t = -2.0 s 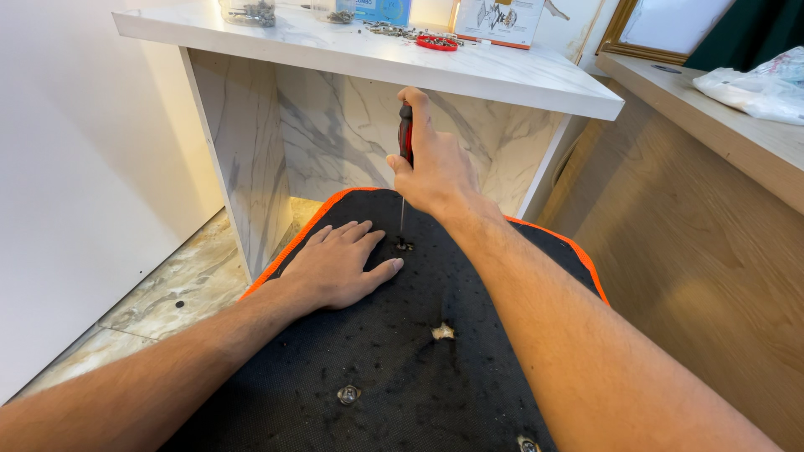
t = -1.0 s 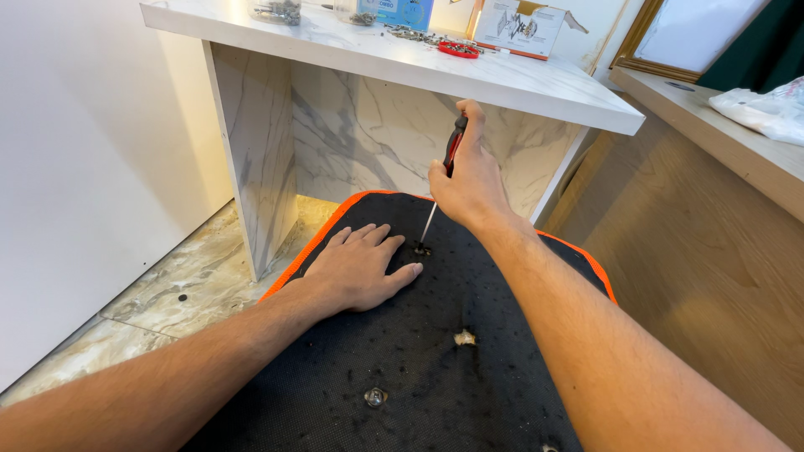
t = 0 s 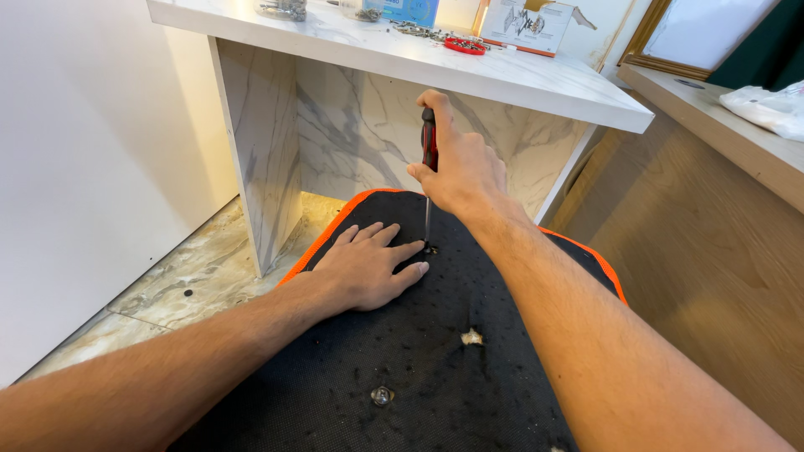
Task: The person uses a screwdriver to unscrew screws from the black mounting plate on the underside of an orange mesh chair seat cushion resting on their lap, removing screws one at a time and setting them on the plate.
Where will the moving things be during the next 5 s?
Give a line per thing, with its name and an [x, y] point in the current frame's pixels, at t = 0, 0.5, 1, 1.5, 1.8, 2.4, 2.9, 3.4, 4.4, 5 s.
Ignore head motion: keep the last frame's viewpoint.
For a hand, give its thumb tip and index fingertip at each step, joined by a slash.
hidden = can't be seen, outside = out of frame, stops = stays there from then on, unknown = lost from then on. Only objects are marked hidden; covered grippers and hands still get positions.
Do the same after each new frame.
red and black screwdriver: [430, 163] [443, 164] [443, 161] [447, 164] [449, 165] [442, 161] [447, 159] [459, 163] [454, 160] [447, 159]
left hand: [421, 268]/[418, 244] [421, 270]/[416, 245] [421, 269]/[417, 244] [421, 270]/[416, 245] [420, 269]/[414, 244] [421, 271]/[401, 239] [418, 266]/[393, 229] stops
right hand: [415, 174]/[427, 108] [428, 161]/[451, 99] [433, 161]/[447, 100] [433, 166]/[452, 106] [436, 173]/[457, 106] [428, 154]/[453, 96] [439, 162]/[454, 101] [446, 157]/[470, 107] [441, 159]/[467, 103] [438, 161]/[457, 94]

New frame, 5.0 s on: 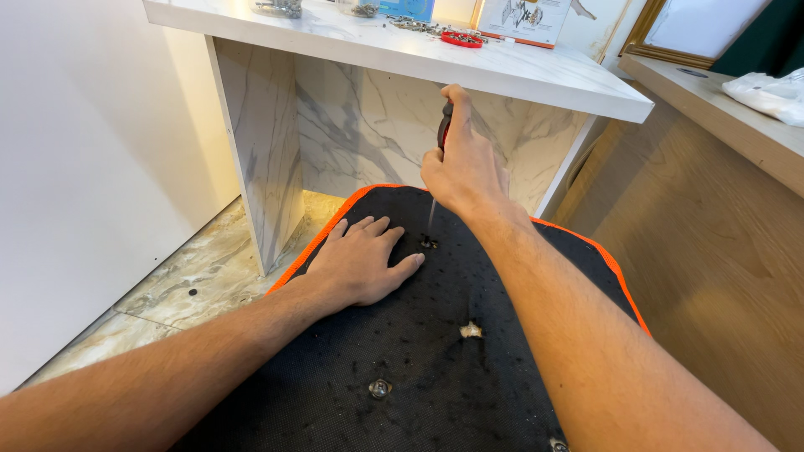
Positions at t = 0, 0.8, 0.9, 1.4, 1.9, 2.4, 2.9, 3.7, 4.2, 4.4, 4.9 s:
red and black screwdriver: [441, 153] [442, 154] [444, 155] [450, 154] [440, 152] [442, 153] [441, 153] [458, 160] [456, 157] stops
left hand: [417, 260]/[395, 227] [416, 260]/[412, 236] stops
right hand: [433, 156]/[449, 87] [430, 164]/[449, 103] [429, 156]/[454, 101] [441, 151]/[461, 98] [427, 152]/[446, 97] [432, 150]/[448, 90] [424, 160]/[446, 102] [441, 155]/[470, 105] stops

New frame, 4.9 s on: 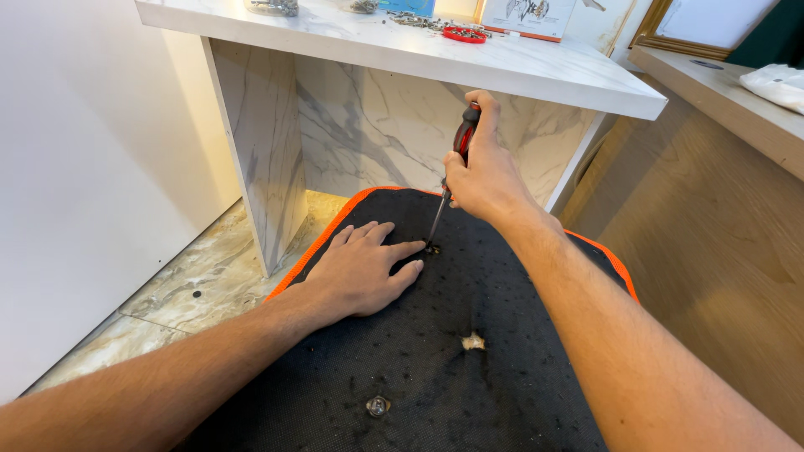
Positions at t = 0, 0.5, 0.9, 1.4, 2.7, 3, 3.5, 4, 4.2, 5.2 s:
red and black screwdriver: [457, 158] [443, 158] [440, 157] [443, 156] [440, 157] [452, 161] [458, 160] [454, 156] [459, 155] [452, 154]
left hand: [416, 268]/[418, 244] [417, 268]/[397, 234] [416, 267]/[398, 234] [417, 268]/[399, 237] [416, 267]/[418, 245] [415, 269]/[417, 246] unknown
right hand: [448, 155]/[473, 100] [428, 164]/[448, 98] [425, 165]/[448, 96] [426, 152]/[449, 91] [428, 156]/[449, 88] [435, 161]/[462, 102] [442, 162]/[470, 102] [440, 155]/[465, 100] [447, 143]/[468, 94] [430, 156]/[453, 98]

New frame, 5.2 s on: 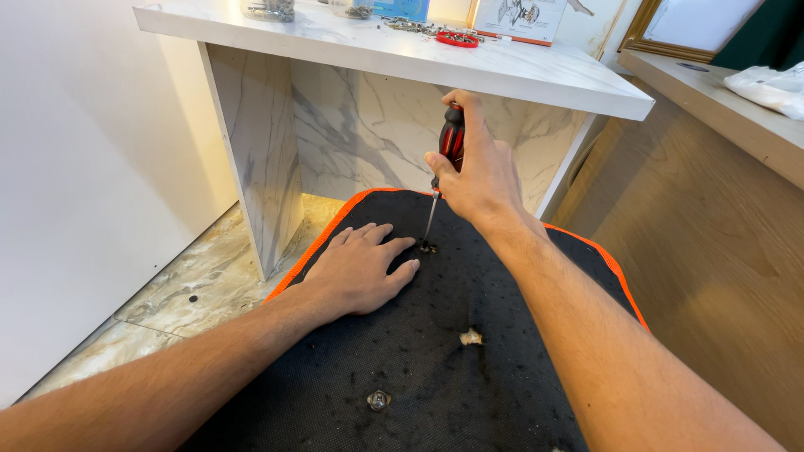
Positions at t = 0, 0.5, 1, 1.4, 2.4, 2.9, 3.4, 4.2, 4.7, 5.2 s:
red and black screwdriver: [447, 157] [460, 163] [467, 167] [465, 169] [447, 162] [441, 164] [440, 171] [445, 176] [433, 175] [448, 183]
right hand: [426, 159]/[448, 102] [458, 134]/[475, 113] [498, 119]/[467, 133] [502, 118]/[470, 136] [482, 104]/[441, 121] [468, 92]/[429, 120] [451, 95]/[439, 121] [485, 97]/[448, 141] [431, 95]/[433, 143] [481, 107]/[464, 142]

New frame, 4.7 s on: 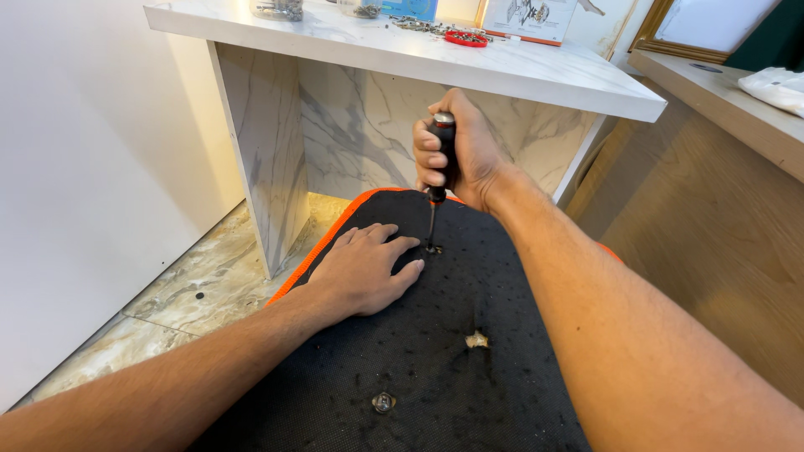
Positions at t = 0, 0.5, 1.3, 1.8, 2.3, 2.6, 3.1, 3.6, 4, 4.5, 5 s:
red and black screwdriver: [438, 173] [454, 181] [447, 175] [455, 167] [457, 170] [465, 183] [443, 173] [425, 161] [559, 259] [563, 270] [530, 270]
small black screw: [430, 245] [430, 245] [429, 244] [430, 245] [430, 244] [430, 244] [429, 243] [450, 265] [463, 280] [496, 321] [491, 321]
left hand: [418, 266]/[410, 242] [417, 266]/[410, 239] [416, 265]/[410, 239] [416, 266]/[408, 241] [416, 266]/[409, 241] [416, 265]/[409, 240] [415, 264]/[408, 240] [414, 261]/[404, 237] [408, 262]/[402, 238] [439, 312]/[432, 263] [504, 421]/[480, 316]
right hand: [437, 92]/[439, 141] [488, 104]/[470, 139] [479, 90]/[455, 131] [460, 89]/[460, 131] [465, 93]/[462, 120] [494, 102]/[483, 136] [434, 99]/[449, 136] [404, 131]/[418, 169] [623, 215]/[577, 233] [616, 237]/[576, 239] [556, 233]/[528, 237]

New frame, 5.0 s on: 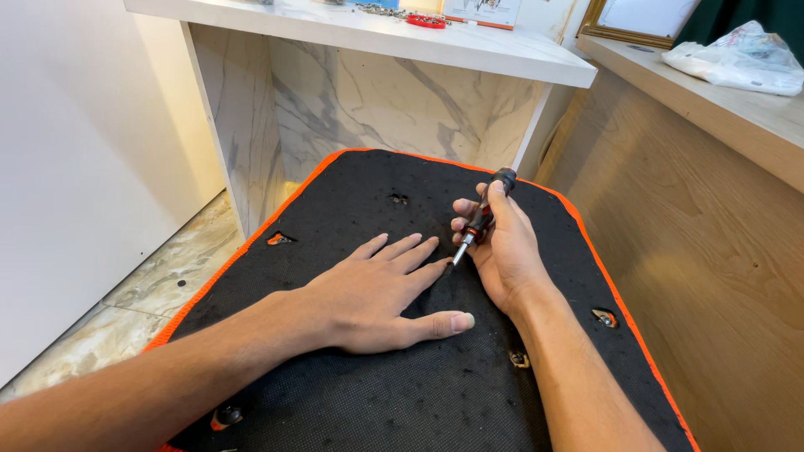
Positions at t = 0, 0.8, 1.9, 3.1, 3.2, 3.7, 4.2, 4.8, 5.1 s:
red and black screwdriver: [482, 217] [584, 255] [626, 240] [554, 227] [562, 225] [586, 230] [592, 238] stops
small black screw: [452, 265] [510, 305] [520, 343] hidden hidden hidden hidden hidden hidden
left hand: [459, 327]/[441, 257] [499, 337]/[500, 292] [506, 356]/[518, 337] [512, 358]/[493, 338] [515, 357]/[499, 339] [512, 354]/[500, 333] [506, 353]/[493, 329] [505, 352]/[497, 328] [504, 349]/[496, 322]
right hand: [501, 182]/[480, 189] [613, 219]/[599, 224] [745, 190]/[623, 196] [605, 182]/[564, 192] [607, 186]/[565, 185] [640, 193]/[591, 197] [660, 210]/[604, 177] [692, 215]/[615, 177] [667, 217]/[597, 175]

